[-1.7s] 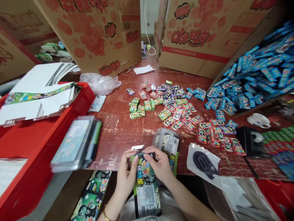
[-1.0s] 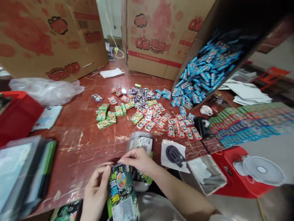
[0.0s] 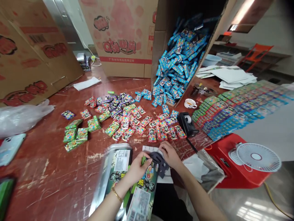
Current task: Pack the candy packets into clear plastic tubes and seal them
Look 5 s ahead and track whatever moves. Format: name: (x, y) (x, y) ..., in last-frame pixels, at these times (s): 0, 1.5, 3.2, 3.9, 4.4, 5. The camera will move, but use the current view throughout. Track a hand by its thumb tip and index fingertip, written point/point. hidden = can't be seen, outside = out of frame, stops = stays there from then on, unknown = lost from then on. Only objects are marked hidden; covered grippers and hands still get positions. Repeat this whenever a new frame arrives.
clear plastic tube with green-black label: (143, 192) (139, 196) (118, 166) outside outside outside
left hand: (151, 159)/(150, 160) (144, 158)/(143, 158) (109, 167)/(83, 146) (106, 205)/(90, 194) (92, 197)/(91, 190) (87, 197)/(96, 189)
right hand: (162, 148)/(160, 151) (157, 148)/(157, 136) (136, 177)/(146, 144) (113, 191)/(126, 169) (102, 195)/(114, 166) (102, 191)/(113, 163)

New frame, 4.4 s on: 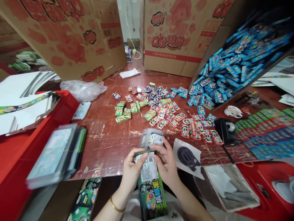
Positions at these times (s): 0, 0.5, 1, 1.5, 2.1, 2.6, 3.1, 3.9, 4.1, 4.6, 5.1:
clear plastic tube with green-black label: (151, 185) (154, 187) (160, 185) (161, 185) (163, 173) (287, 99) hidden hidden hidden hidden hidden
clear plastic tube with green-black label: (154, 142) (154, 142) (154, 142) (154, 142) (154, 142) (154, 142) (154, 142) (151, 146) (150, 146) (150, 157) (149, 146)
left hand: (147, 155)/(143, 151) (145, 153)/(147, 151) (164, 158)/(157, 154) (167, 159)/(161, 152) (165, 145)/(156, 136) unknown
right hand: (155, 156)/(163, 139) (158, 152)/(161, 137) (168, 149)/(168, 145) (166, 152)/(165, 154) (166, 146)/(159, 145) outside/(293, 108) (199, 128)/(194, 128) (150, 138)/(152, 143) (153, 141)/(154, 146) (168, 138)/(165, 142) (160, 126)/(159, 120)

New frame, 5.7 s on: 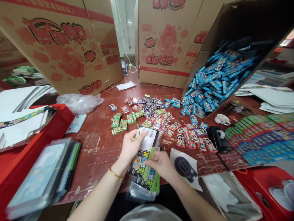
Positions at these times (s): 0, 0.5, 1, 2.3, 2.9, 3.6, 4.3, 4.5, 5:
clear plastic tube with green-black label: (144, 153) (138, 156) (109, 159) (115, 175) (121, 169) (123, 171) (128, 169) (123, 172) (113, 170)
green candy packet: (147, 124) (147, 124) (147, 124) (133, 142) (137, 135) (146, 144) (138, 147) hidden hidden
red candy packet: hidden hidden hidden (143, 123) (143, 123) (143, 123) (143, 123) (143, 123) (135, 130)
left hand: (149, 131)/(147, 136) (137, 148)/(134, 145) unknown
right hand: (143, 161)/(149, 163) (145, 151)/(144, 142) (130, 174)/(130, 170) (135, 133)/(141, 130) (141, 137)/(145, 135) (145, 144)/(144, 139) (137, 157)/(138, 151) (136, 141)/(139, 140) (137, 136)/(138, 124)

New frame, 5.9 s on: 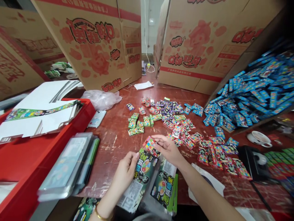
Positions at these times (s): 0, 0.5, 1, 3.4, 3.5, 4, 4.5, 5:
clear plastic tube with green-black label: (138, 181) (140, 175) (138, 163) (154, 165) (155, 176) (150, 201) (148, 212) (145, 215)
blue candy packet: hidden hidden hidden (193, 132) (180, 138) (154, 160) (145, 173) hidden
left hand: (139, 155)/(139, 162) (137, 150)/(138, 156) (135, 150)/(139, 156) (154, 150)/(153, 155) (155, 154)/(156, 159) (148, 167)/(152, 170) (141, 180)/(140, 173) (137, 180)/(140, 177)
right hand: (153, 146)/(150, 139) (146, 152)/(148, 149) (166, 114)/(169, 110) (199, 135)/(200, 134) (186, 141)/(187, 138) (160, 161)/(154, 156) (149, 175)/(148, 172) (147, 178)/(146, 176)

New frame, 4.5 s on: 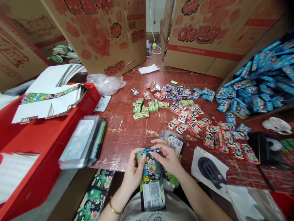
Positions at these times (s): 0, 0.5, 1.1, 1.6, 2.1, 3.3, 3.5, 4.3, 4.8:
clear plastic tube with green-black label: (152, 182) (149, 185) (150, 186) (158, 179) (197, 183) (207, 178) (209, 175) (210, 182) (187, 196)
left hand: (145, 156)/(144, 151) (142, 157)/(144, 154) (140, 153)/(142, 152) (153, 153)/(147, 149) (207, 158)/(204, 155) (218, 159)/(212, 148) (222, 160)/(212, 143) (213, 172)/(204, 165) (188, 177)/(179, 161)
right hand: (153, 153)/(152, 150) (151, 156)/(150, 154) (148, 153)/(149, 151) (166, 151)/(162, 146) (206, 147)/(205, 147) (222, 151)/(220, 135) (220, 149)/(217, 135) (227, 159)/(222, 131) (210, 158)/(213, 150)

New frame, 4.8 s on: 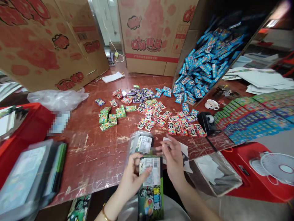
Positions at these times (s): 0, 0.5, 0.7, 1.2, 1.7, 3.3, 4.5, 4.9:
black tape dispenser: (208, 123) (208, 123) (208, 123) (208, 123) (208, 123) (208, 123) (197, 111) (108, 144)
left hand: (150, 171)/(143, 160) (143, 163)/(140, 159) (146, 162)/(144, 160) (155, 164)/(152, 161) (157, 163)/(152, 157) unknown
right hand: (163, 147)/(168, 139) (157, 160)/(165, 147) (155, 160)/(162, 144) (162, 161)/(164, 152) (154, 155)/(155, 157) (211, 133)/(207, 130) (196, 120)/(205, 111) (106, 153)/(110, 142)

